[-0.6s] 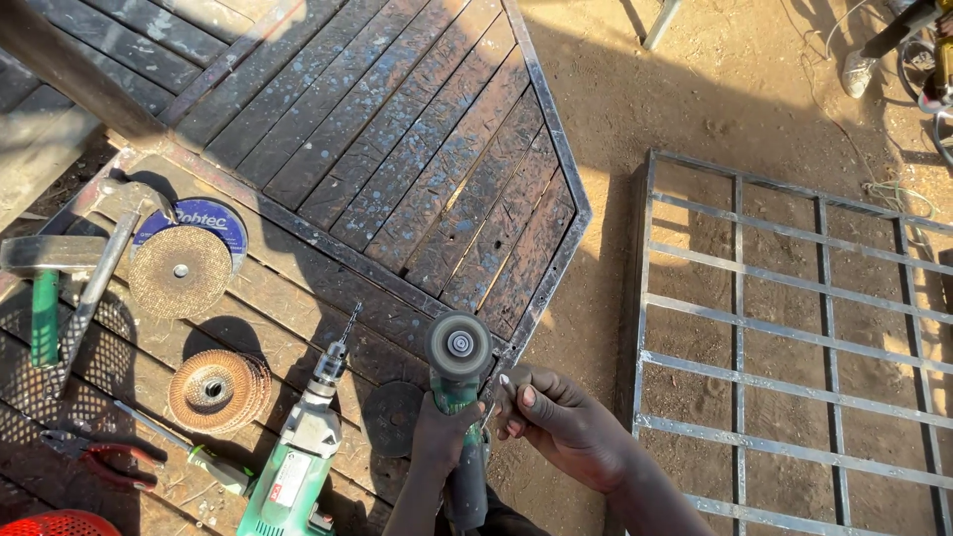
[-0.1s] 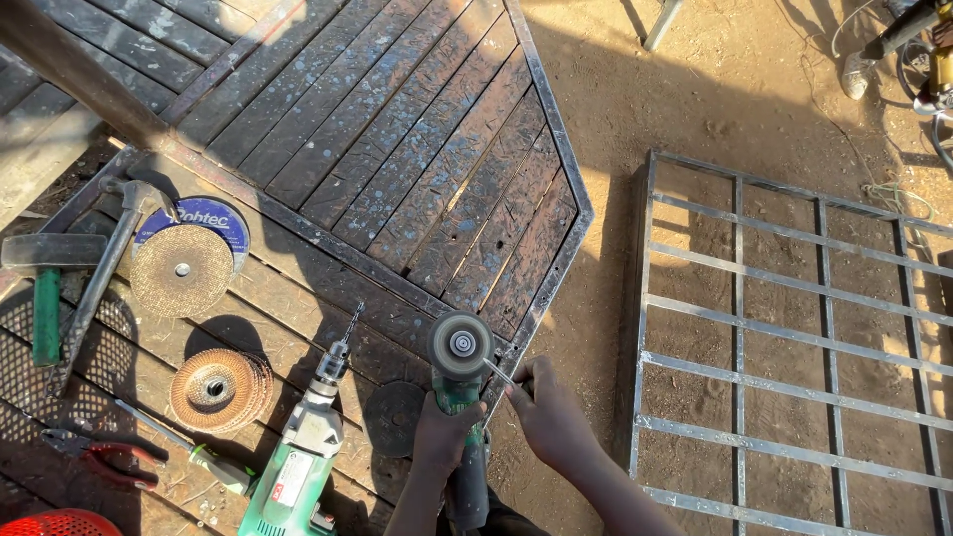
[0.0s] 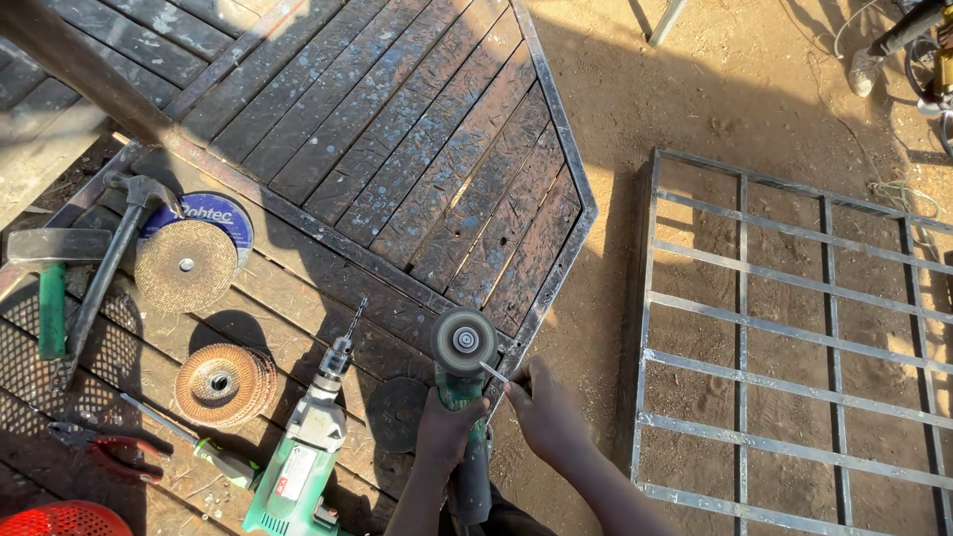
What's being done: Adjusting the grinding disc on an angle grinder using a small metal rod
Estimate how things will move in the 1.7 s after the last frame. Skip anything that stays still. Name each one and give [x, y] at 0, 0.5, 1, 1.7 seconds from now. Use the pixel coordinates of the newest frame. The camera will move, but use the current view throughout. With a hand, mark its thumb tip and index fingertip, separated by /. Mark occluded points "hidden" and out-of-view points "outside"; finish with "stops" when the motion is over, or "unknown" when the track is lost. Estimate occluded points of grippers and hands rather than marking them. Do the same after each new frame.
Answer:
small metal rod: [502, 378] [502, 389] [484, 391] [533, 393]
right hand: [509, 389]/[517, 387] [514, 388]/[512, 407] [498, 380]/[495, 409] [535, 385]/[534, 427]

